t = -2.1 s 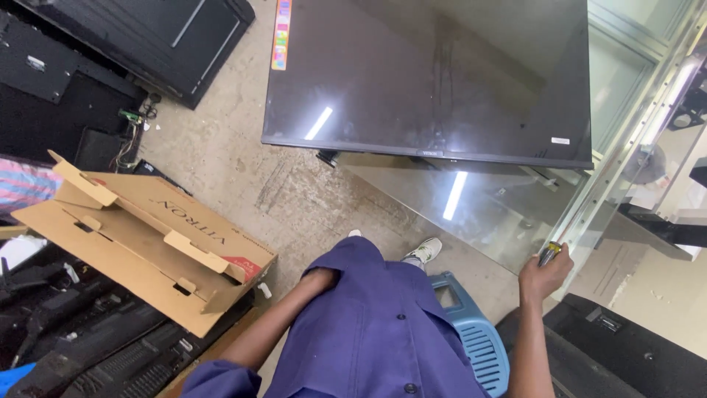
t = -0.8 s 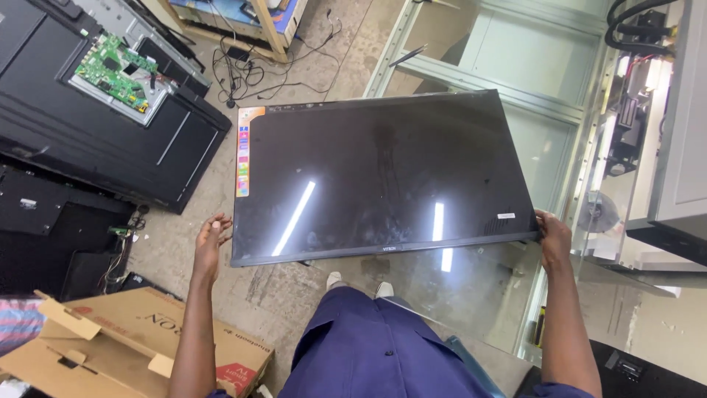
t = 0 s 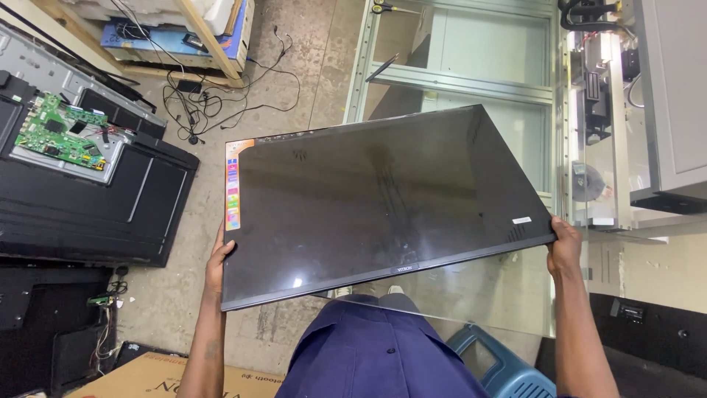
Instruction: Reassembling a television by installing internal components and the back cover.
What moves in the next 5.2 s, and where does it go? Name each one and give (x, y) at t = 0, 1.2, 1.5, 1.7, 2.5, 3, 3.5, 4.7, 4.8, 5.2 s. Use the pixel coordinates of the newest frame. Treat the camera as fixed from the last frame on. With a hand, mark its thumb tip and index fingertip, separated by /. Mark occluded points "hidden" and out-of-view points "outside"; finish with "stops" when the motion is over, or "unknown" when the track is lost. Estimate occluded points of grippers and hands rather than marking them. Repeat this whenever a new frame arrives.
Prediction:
black flat-screen television: (376, 202) (389, 230) (394, 220) (403, 205) (419, 156) (400, 179) (396, 204) (404, 214) (402, 211) (409, 211)
left hand: (233, 244)/(227, 218) (205, 197)/(217, 170) (206, 176)/(200, 158) (207, 154)/(203, 136) (193, 81)/(211, 65) (239, 39)/(254, 39) (280, 71)/(284, 86) (315, 114)/(301, 128) (314, 114)/(299, 128) (309, 119)/(296, 133)
right hand: (555, 216)/(547, 212) (679, 292)/(651, 278) (688, 269)/(660, 255) (690, 252)/(660, 229) (686, 224)/(687, 210) (649, 232)/(612, 230) (588, 222)/(559, 238) (550, 205)/(545, 226) (548, 202)/(543, 222) (542, 191)/(555, 211)

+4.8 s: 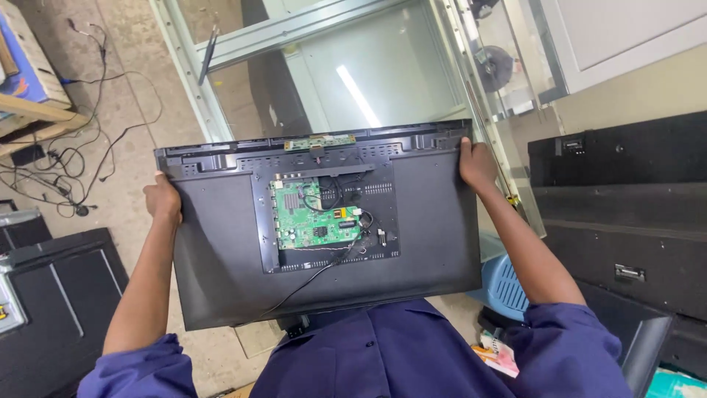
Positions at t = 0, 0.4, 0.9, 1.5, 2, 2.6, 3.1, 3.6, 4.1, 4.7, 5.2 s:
black flat-screen television: (324, 221) (330, 218) (335, 217) (329, 211) stops
left hand: (159, 171)/(157, 191) (159, 177)/(159, 195) (160, 182)/(168, 194) (285, 150)/(283, 138) (281, 140)/(279, 135) (279, 136)/(279, 131) stops
right hand: (462, 138)/(466, 154) (450, 132)/(473, 140) (441, 144)/(468, 141) (344, 138)/(345, 128) (340, 133)/(338, 123) (337, 126)/(334, 122) (335, 121)/(333, 119) (333, 123)/(332, 120) (333, 127)/(330, 120) stops

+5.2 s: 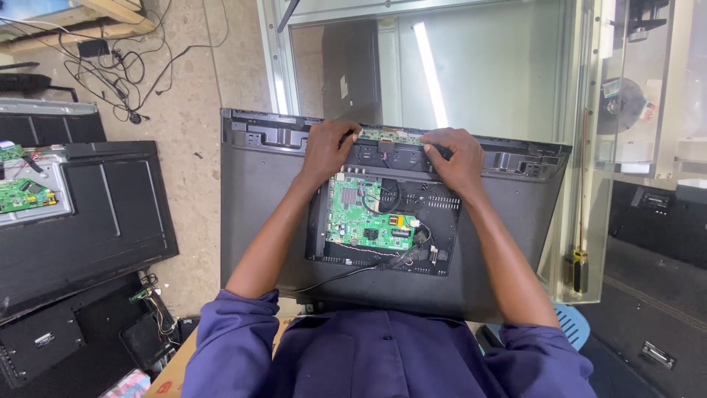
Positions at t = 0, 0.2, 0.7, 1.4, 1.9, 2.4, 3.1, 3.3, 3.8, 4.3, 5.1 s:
black flat-screen television: (387, 216) (387, 216) (387, 226) (388, 215) (393, 230) (400, 232) (402, 219) (407, 219) (398, 209) (388, 219) (382, 219)
left hand: (356, 132)/(361, 132) (357, 134)/(360, 133) (282, 177)/(286, 165) (223, 239)/(221, 230) (231, 198)/(232, 194) (248, 179)/(244, 178) (290, 102)/(284, 100) (313, 108)/(302, 87) (289, 355)/(301, 341) (335, 358)/(339, 356) (284, 334)/(294, 333)
right hand: (425, 142)/(422, 139) (426, 146)/(422, 143) (521, 199)/(534, 179) (507, 330)/(521, 324) (473, 371)/(489, 364) (461, 377)/(475, 369) unknown

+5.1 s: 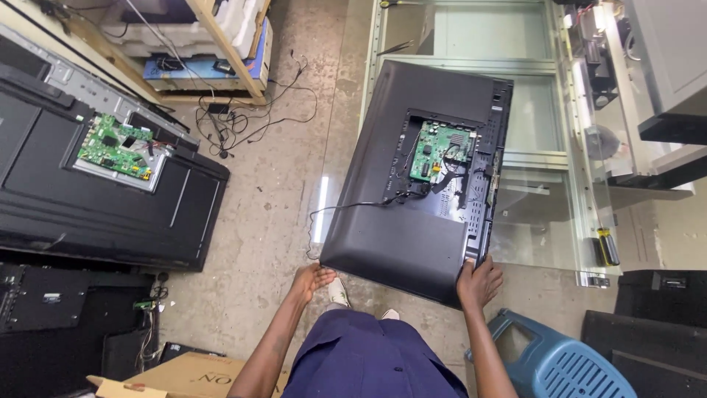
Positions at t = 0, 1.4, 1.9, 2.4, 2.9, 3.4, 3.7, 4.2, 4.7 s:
black flat-screen television: (420, 180) (393, 158) (395, 154) (378, 127) (368, 120) (394, 118) (400, 118) (398, 63) (405, 46)
left hand: (318, 262)/(326, 268) (283, 136)/(282, 147) (317, 123)/(328, 126) (284, 107)/(297, 103) (302, 79)/(314, 73) (331, 50)/(341, 50) (317, 49)/(336, 47) (316, 26)/(333, 26) (320, 24)/(338, 11)
right hand: (470, 262)/(487, 258) (344, 240)/(344, 248) (331, 218)/(335, 230) (322, 190)/(328, 213) (301, 161)/(300, 188) (307, 153)/(298, 155) (310, 128)/(304, 128) (327, 76)/(327, 83) (331, 39)/(332, 47)

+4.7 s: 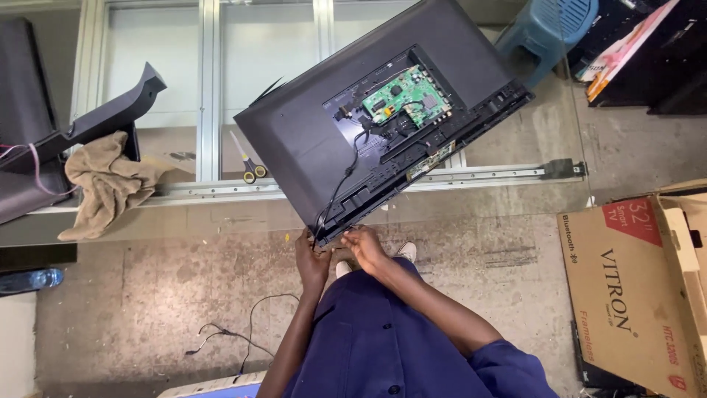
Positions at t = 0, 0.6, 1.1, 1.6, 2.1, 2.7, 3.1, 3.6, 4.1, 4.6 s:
black flat-screen television: (381, 119) (374, 116) (399, 112) (416, 122) (399, 112) stops
black speaker cover with ribbon cable: (88, 124) (88, 124) (88, 124) (88, 124) (88, 124) (88, 124) (88, 124) (85, 93) (126, 72) (408, 141)
black speaker cover: outside outside outside outside outside outside outside outside outside (240, 120)
left hand: (332, 249)/(306, 227) (333, 238)/(312, 218) (317, 221)/(306, 198) (302, 208)/(290, 185) (303, 220)/(292, 212) (82, 198)/(90, 189) outside outside outside (249, 145)/(220, 116)
right hand: (344, 233)/(353, 230) (510, 71)/(523, 57) (529, 96)/(544, 85) (539, 138)/(557, 131) (449, 153)/(440, 161) (300, 180)/(296, 183) (102, 107)/(79, 88) (106, 98)/(85, 81) (154, 67)/(157, 45) (463, 146)/(454, 135)

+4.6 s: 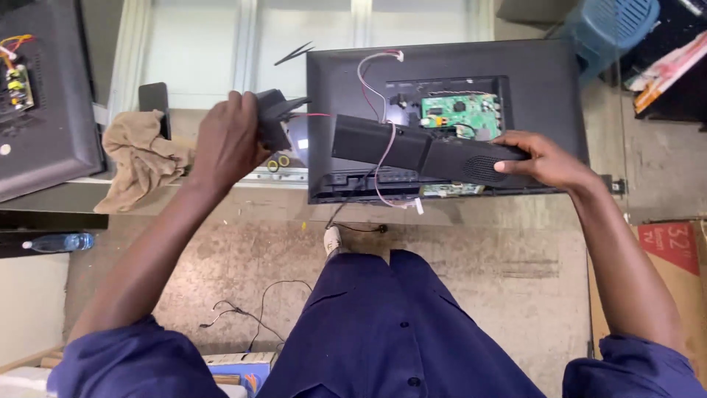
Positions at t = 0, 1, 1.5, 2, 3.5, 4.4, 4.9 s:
black speaker cover with ribbon cable: (436, 155) (519, 140) (514, 136) (514, 154) (520, 166) (525, 160) (538, 178)
black speaker cover: (268, 118) (350, 132) (367, 126) (400, 120) (400, 120) (384, 128) (424, 180)
left hand: (275, 149)/(249, 119) (378, 115)/(376, 106) (385, 141)/(380, 110) (407, 151)/(401, 131) (433, 159)/(437, 164) (363, 154)/(374, 112) (404, 217)/(395, 172)
right hand: (495, 165)/(486, 151) (569, 129)/(554, 123) (565, 148)/(570, 107) (565, 169)/(575, 133) (569, 180)/(578, 144) (578, 177)/(585, 139) (595, 190)/(600, 152)

